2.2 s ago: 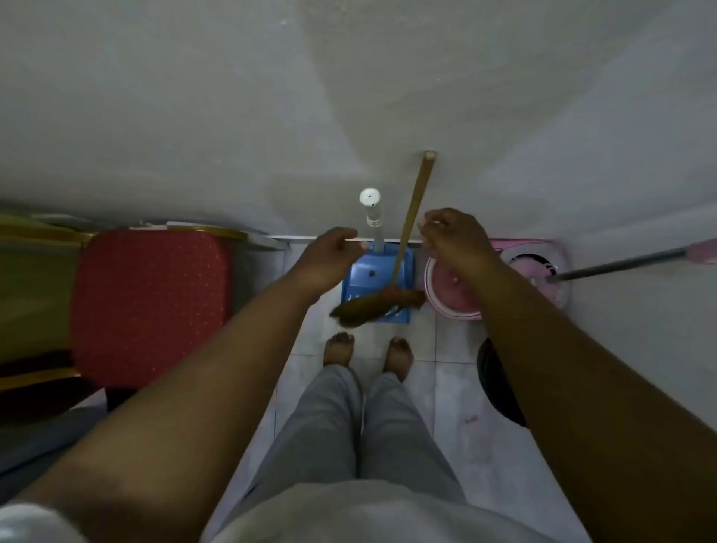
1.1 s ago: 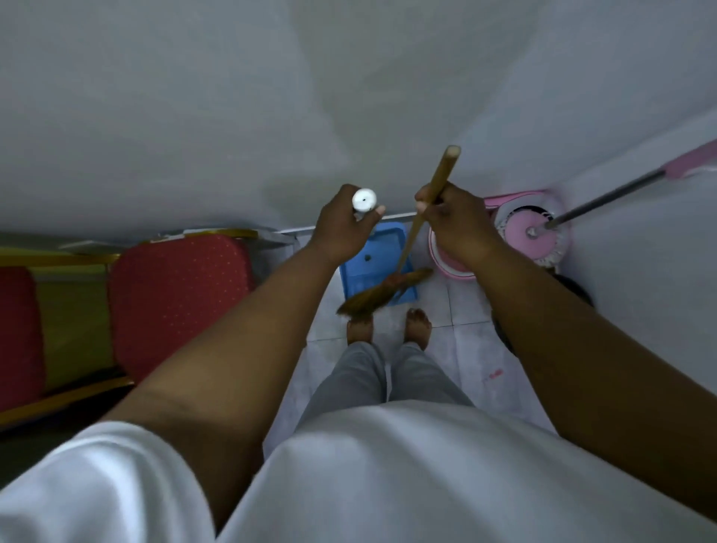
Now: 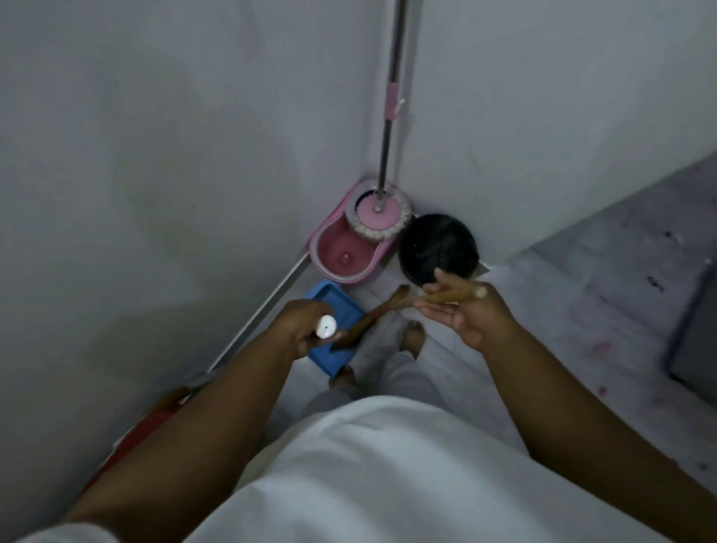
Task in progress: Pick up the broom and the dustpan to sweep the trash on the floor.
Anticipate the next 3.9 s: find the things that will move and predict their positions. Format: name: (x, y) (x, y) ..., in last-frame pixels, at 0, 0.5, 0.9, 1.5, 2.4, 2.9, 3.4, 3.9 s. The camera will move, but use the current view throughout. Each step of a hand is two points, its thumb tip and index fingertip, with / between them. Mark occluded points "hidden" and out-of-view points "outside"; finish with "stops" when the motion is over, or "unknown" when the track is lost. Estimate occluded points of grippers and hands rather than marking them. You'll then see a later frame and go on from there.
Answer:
straw broom with wooden handle: (406, 303) (484, 396) (594, 506) outside outside outside outside outside
blue dustpan with long white handle: (336, 320) (393, 349) (481, 408) outside outside outside outside outside
left hand: (335, 314)/(331, 313) (378, 361)/(376, 367) (464, 420)/(463, 431) outside outside outside outside outside
right hand: (435, 278)/(427, 285) (508, 437)/(508, 440) outside outside outside outside outside outside

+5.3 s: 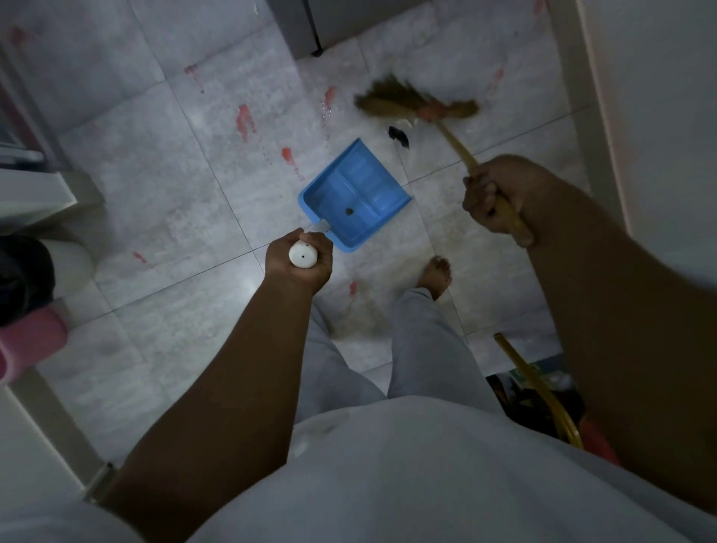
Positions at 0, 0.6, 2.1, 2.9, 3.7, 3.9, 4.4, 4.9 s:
straw broom with wooden handle: (456, 144) (463, 191) (447, 260) (417, 283) (294, 236) (192, 237) outside outside
blue dustpan with long white handle: (352, 199) (348, 203) (334, 208) (328, 223) (198, 261) (103, 286) outside outside
black and white trash scraps: (399, 133) (393, 145) (352, 205) (350, 215) (291, 218) (253, 230) (169, 206) (134, 147)
left hand: (302, 225)/(322, 233) (297, 237)/(313, 241) (288, 247)/(306, 252) (283, 256)/(299, 259) (166, 336)/(188, 333) (95, 359)/(121, 349) outside outside
right hand: (472, 179)/(476, 180) (470, 233)/(479, 233) (472, 306)/(481, 312) (452, 325)/(456, 335) (337, 258)/(332, 287) (244, 261)/(229, 285) (6, 207)/outside outside

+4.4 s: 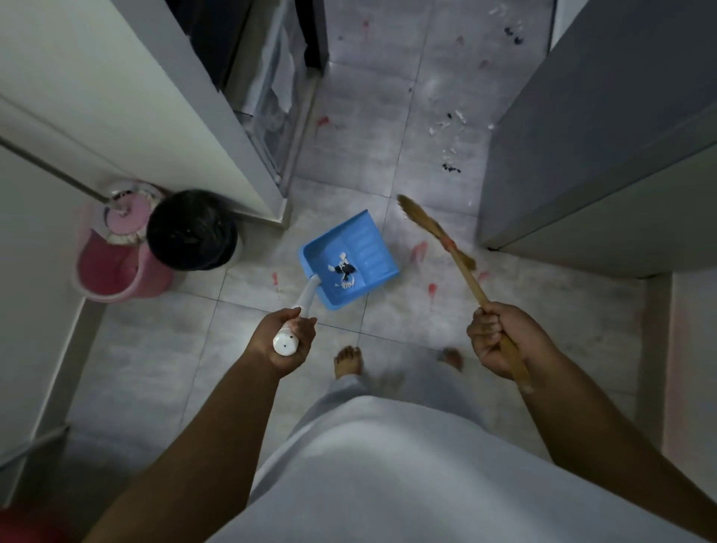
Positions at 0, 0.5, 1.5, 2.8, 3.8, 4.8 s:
straw broom with wooden handle: (468, 278) (488, 159) (469, 85) (499, 31) (504, 1) outside
blue dustpan with long white handle: (346, 263) (372, 151) (392, 11) outside outside outside
black and white trash scraps: (344, 270) (369, 160) (386, 14) (420, 0) outside outside
left hand: (302, 310)/(312, 316) (326, 184)/(335, 191) (344, 13)/(344, 22) outside/(382, 4) outside outside
right hand: (480, 304)/(488, 309) (499, 190)/(509, 184) (468, 113)/(473, 102) (501, 59)/(506, 54) (489, 15)/(494, 3) outside

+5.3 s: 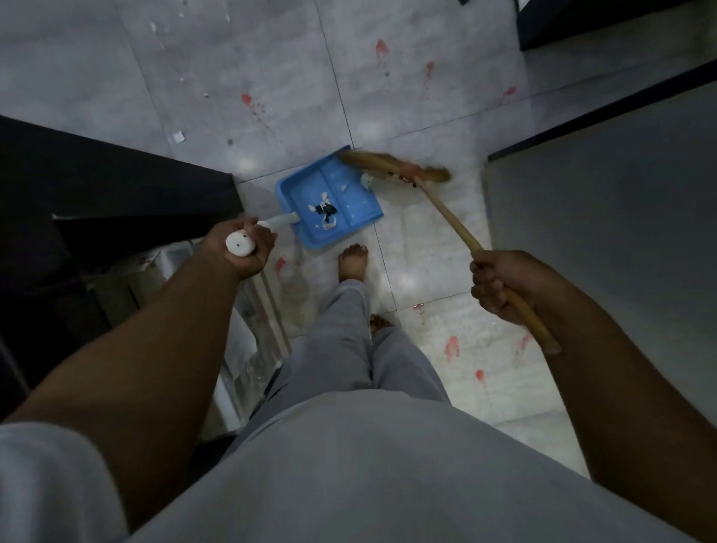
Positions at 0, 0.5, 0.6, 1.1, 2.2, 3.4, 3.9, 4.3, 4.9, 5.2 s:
straw broom with wooden handle: (445, 212) (481, 263) (455, 272) (474, 263) (484, 173) outside outside outside outside outside
blue dustpan with long white handle: (328, 214) (338, 218) (341, 220) (335, 221) (308, 143) outside outside outside outside outside
black and white trash scraps: (327, 223) (338, 228) (339, 230) (330, 222) (298, 147) outside outside outside outside outside
right hand: (471, 256)/(477, 267) (484, 294)/(499, 303) (466, 305)/(479, 314) (491, 311)/(500, 320) (513, 242)/(520, 259) outside outside outside outside outside

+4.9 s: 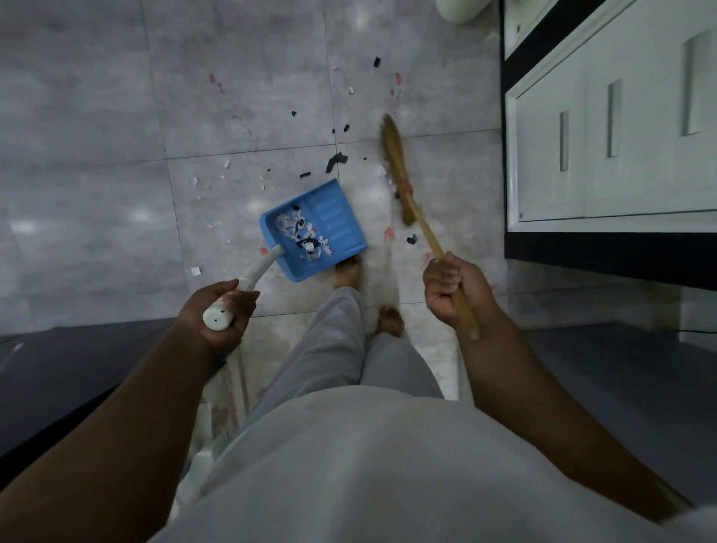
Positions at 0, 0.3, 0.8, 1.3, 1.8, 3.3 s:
straw broom with wooden handle: (422, 223) (422, 210) (434, 268) (424, 212) (401, 227) (404, 136)
blue dustpan with long white handle: (310, 232) (300, 231) (301, 240) (292, 237) (292, 242) hidden
black and white trash scraps: (303, 234) (292, 234) (295, 245) (284, 243) (284, 246) hidden
left hand: (239, 284)/(256, 290) (234, 288)/(252, 291) (235, 290)/(254, 297) (231, 292)/(247, 297) (226, 294)/(244, 299) unknown
right hand: (440, 253)/(442, 263) (458, 259)/(457, 274) (450, 291)/(456, 305) (456, 260)/(455, 274) (428, 262)/(427, 276) (434, 182)/(433, 194)

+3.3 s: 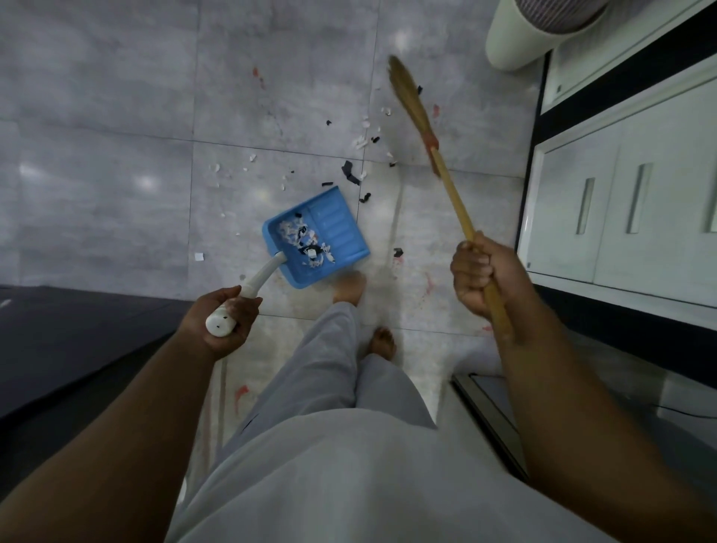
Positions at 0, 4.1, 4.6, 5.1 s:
straw broom with wooden handle: (449, 185) (417, 305) (507, 342) (458, 368)
blue dustpan with long white handle: hidden (304, 262) (324, 276) (339, 286)
black and white trash scraps: hidden (297, 266) (318, 279) (334, 288)
right hand: (469, 233)/(468, 247) (452, 353)/(456, 366) (528, 396)/(535, 409) (489, 421)/(493, 440)

